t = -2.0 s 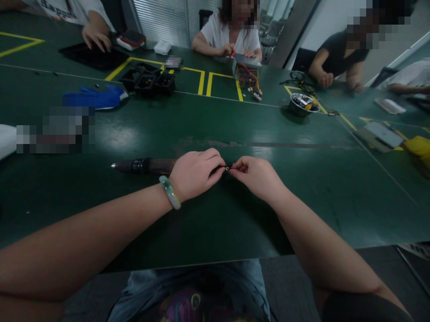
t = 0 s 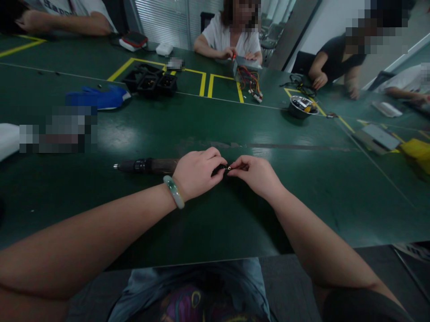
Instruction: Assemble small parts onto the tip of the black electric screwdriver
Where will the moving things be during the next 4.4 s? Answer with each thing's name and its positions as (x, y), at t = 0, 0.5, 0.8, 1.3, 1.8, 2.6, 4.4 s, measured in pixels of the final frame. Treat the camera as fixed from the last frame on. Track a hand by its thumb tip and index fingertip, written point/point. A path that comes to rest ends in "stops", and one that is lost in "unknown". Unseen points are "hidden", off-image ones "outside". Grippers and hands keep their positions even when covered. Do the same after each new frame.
black electric screwdriver with cord: (171, 166) (171, 167) (171, 167) (171, 167) (171, 166) (173, 166) (321, 159)
left hand: (224, 170)/(225, 164) (223, 169)/(225, 165) (223, 169)/(225, 165) (223, 169)/(224, 164) (223, 169)/(224, 164) (230, 190)/(233, 187) (225, 212)/(229, 210)
right hand: (230, 172)/(231, 170) (230, 174)/(231, 172) (229, 173)/(230, 173) (231, 171)/(230, 170) (232, 168)/(228, 162) (231, 168)/(227, 166) (339, 166)/(342, 168)

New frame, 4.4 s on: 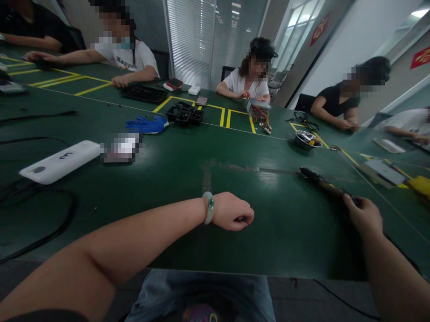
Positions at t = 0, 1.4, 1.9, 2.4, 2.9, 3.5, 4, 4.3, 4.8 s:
black electric screwdriver with cord: (327, 187) (218, 186) (212, 184) (209, 182) (201, 180) (200, 180) stops
left hand: (244, 226)/(247, 225) (246, 198)/(247, 183) (241, 195)/(246, 184) (240, 191)/(249, 185) (237, 187)/(241, 180) (236, 187)/(242, 181) stops
right hand: (345, 195)/(349, 197) (272, 206)/(269, 201) (263, 209)/(265, 209) (288, 167)/(287, 167) (252, 190)/(251, 188) (250, 188)/(248, 188) stops

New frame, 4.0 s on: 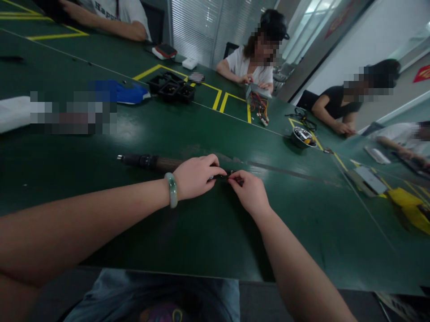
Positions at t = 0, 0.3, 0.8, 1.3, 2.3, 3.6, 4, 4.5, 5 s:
black electric screwdriver with cord: (171, 165) (169, 166) (171, 166) (171, 166) (171, 166) (205, 167) (305, 187) (293, 182) (281, 176)
left hand: (216, 179)/(226, 173) (217, 179)/(225, 174) (217, 180)/(226, 175) (217, 179)/(226, 175) (217, 180)/(226, 175) (212, 220)/(218, 224) stops
right hand: (231, 180)/(229, 180) (229, 180)/(226, 180) (230, 180)/(227, 179) (229, 181)/(228, 180) (229, 179)/(228, 179) (252, 174)/(249, 171) (340, 222)/(337, 221) unknown

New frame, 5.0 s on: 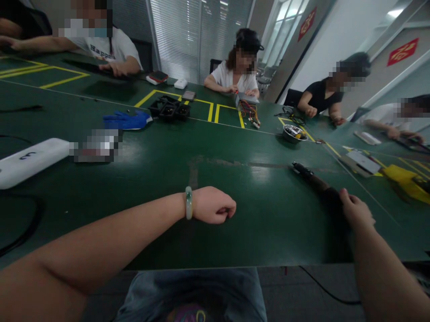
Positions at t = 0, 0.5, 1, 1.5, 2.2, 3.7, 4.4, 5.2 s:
black electric screwdriver with cord: (278, 171) (267, 167) (190, 179) (186, 178) (182, 179) (183, 178) (183, 178) (253, 175)
left hand: (224, 216)/(230, 218) (227, 216)/(231, 217) (224, 214)/(227, 216) (230, 185)/(234, 173) (226, 186)/(232, 180) (226, 185)/(233, 179) (227, 186)/(233, 175) (228, 214)/(235, 218)

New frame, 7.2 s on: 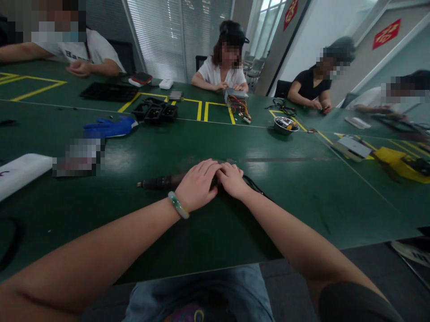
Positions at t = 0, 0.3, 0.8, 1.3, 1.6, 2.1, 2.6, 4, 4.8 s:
black electric screwdriver with cord: (183, 182) (182, 183) (181, 185) (167, 182) (165, 183) (166, 183) stops
left hand: (218, 185)/(223, 168) (220, 187)/(223, 169) (221, 194)/(223, 183) (213, 187)/(214, 182) (216, 184)/(216, 180) (218, 184)/(218, 181) stops
right hand: (215, 169)/(215, 174) (238, 180)/(242, 165) (289, 184)/(289, 187) (255, 164)/(251, 172) (250, 179)/(249, 184) (234, 203)/(235, 205) (227, 185)/(229, 185) (225, 185)/(226, 185) (223, 183)/(225, 184)

